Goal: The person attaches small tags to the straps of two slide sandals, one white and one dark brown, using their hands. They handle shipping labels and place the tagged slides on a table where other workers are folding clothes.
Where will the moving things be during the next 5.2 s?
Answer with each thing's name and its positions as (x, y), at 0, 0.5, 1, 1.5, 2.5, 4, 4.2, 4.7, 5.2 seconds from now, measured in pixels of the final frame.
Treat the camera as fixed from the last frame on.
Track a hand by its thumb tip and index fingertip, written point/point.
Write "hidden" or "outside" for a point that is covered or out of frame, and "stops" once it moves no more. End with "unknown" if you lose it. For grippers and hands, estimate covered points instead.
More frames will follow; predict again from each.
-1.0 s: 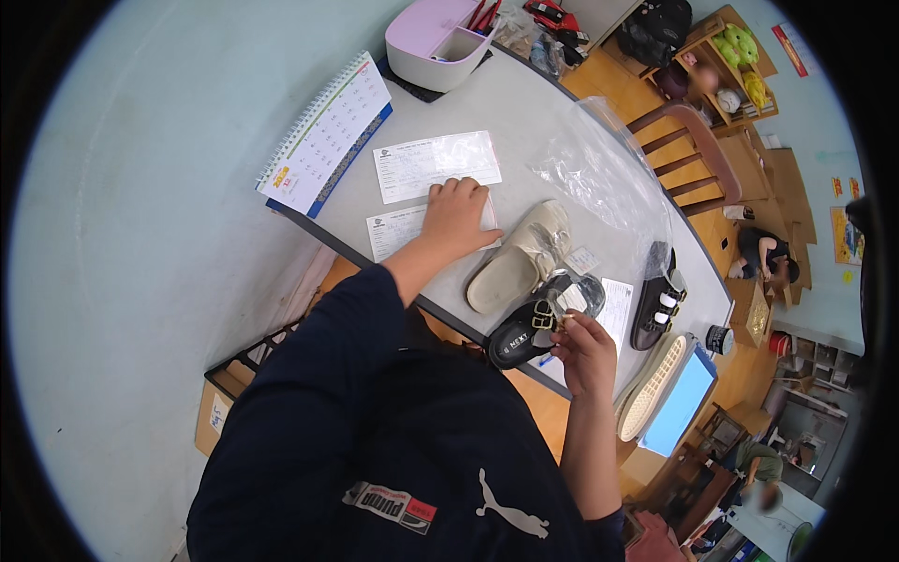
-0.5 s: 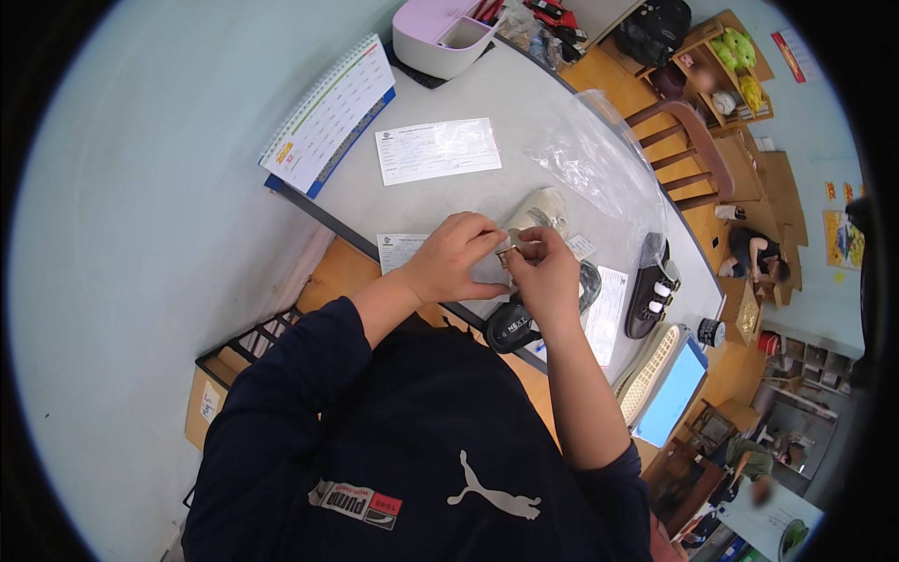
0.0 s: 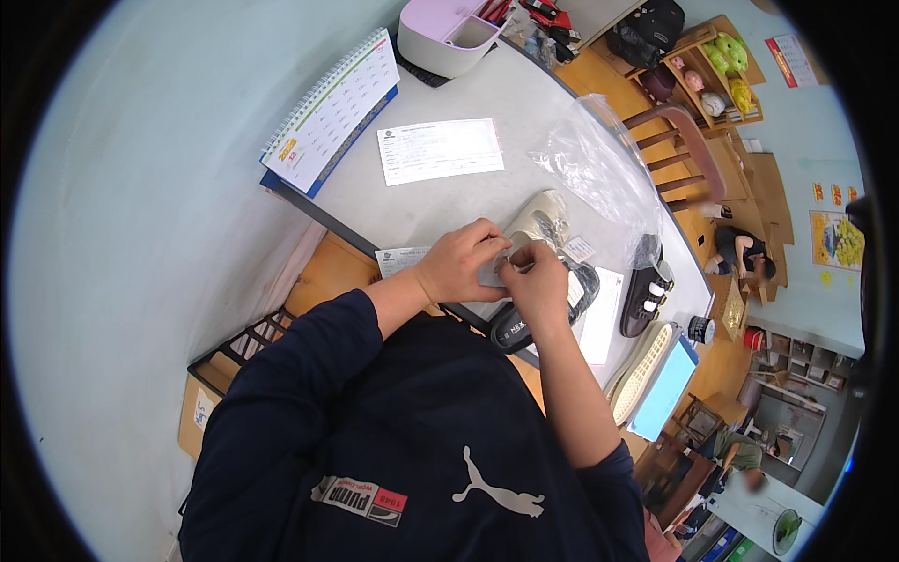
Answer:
small clear plastic bag with white label: (413, 261) (477, 277) (519, 285) (544, 319) (419, 286) hidden hidden hidden hidden
small gold metal buckle: (503, 264) (536, 266) (520, 287) (536, 323) (416, 284) hidden hidden hidden hidden
left hand: (503, 291)/(508, 247) (538, 232)/(539, 226) (569, 249)/(561, 250) (567, 280)/(558, 282) (438, 219)/(436, 222) (437, 217)/(415, 200) (430, 216)/(407, 202) (430, 230)/(409, 217) (457, 246)/(436, 227)
right hand: (507, 262)/(519, 260) (557, 253)/(557, 247) (585, 268)/(588, 269) (579, 310)/(580, 314) (565, 420)/(560, 415) (555, 430)/(550, 422) (564, 439)/(559, 431) (565, 428)/(559, 422) (558, 447)/(552, 439)

